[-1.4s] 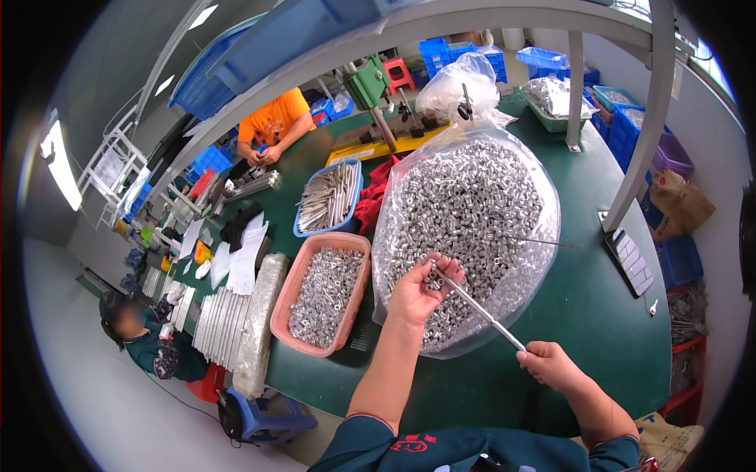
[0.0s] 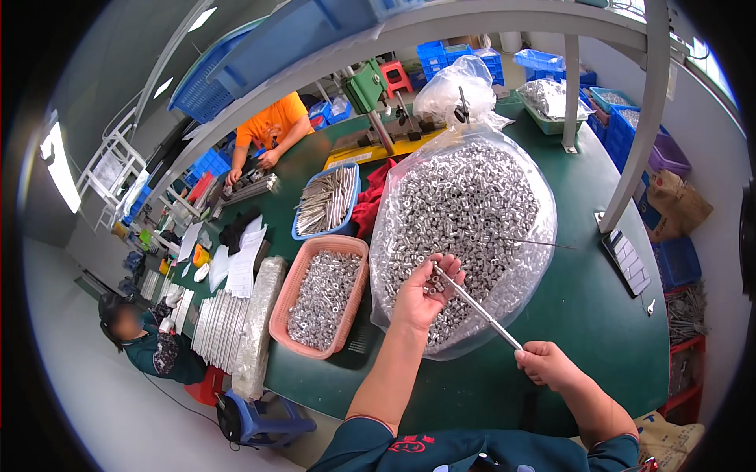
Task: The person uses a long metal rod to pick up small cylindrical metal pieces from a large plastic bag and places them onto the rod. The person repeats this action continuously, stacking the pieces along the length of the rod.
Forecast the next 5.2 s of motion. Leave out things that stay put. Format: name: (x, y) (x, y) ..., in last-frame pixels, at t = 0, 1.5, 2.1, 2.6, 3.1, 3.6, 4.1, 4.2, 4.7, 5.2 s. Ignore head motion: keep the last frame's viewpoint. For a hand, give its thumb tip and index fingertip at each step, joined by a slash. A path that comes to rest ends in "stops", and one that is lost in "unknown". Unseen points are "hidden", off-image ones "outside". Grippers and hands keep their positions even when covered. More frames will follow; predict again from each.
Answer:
handful of small metal rings: (435, 283) (425, 283) (425, 283) (431, 284) (439, 284) (435, 282) (445, 286) (451, 289) (426, 277) (421, 277)
left hand: (426, 264)/(436, 258) (423, 267)/(432, 256) (425, 271)/(429, 257) (424, 267)/(428, 258) (431, 263)/(437, 257) (421, 261)/(440, 254) (431, 264)/(450, 265) (433, 264)/(456, 267) (422, 272)/(425, 253) (421, 270)/(419, 254)

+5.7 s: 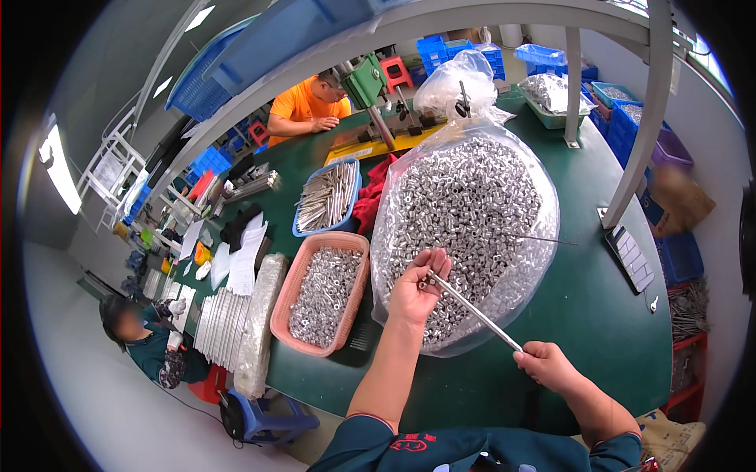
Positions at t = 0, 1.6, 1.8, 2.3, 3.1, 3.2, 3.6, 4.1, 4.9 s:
handful of small metal rings: (425, 281) (439, 281) (435, 278) (421, 274) (421, 271) (420, 269) (417, 268) stops
left hand: (423, 264)/(424, 253) (431, 263)/(442, 252) (427, 260)/(442, 251) (407, 253)/(423, 246) (427, 274)/(429, 247) (427, 273)/(428, 248) (425, 270)/(422, 249) (429, 273)/(426, 251) (421, 267)/(420, 248)

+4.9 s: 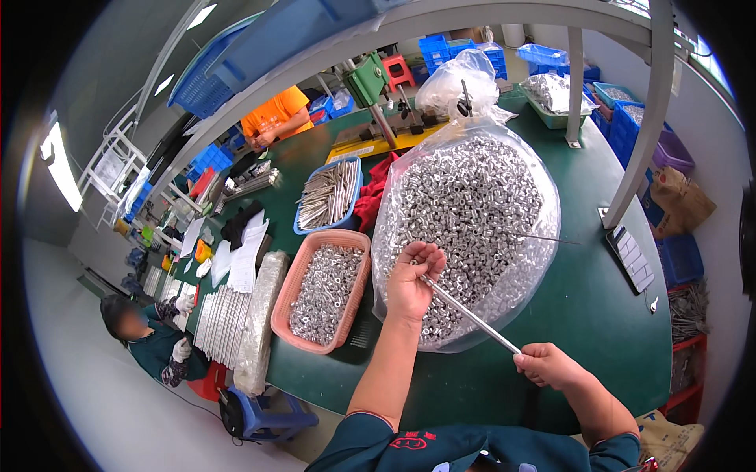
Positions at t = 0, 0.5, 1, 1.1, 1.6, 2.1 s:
handful of small metal rings: (416, 262) (417, 264) (423, 267) (424, 267) (432, 266) (434, 264)
left hand: (423, 266)/(421, 247) (424, 269)/(424, 249) (419, 260)/(423, 247) (420, 258)/(426, 251) (420, 255)/(430, 258) (422, 255)/(432, 259)

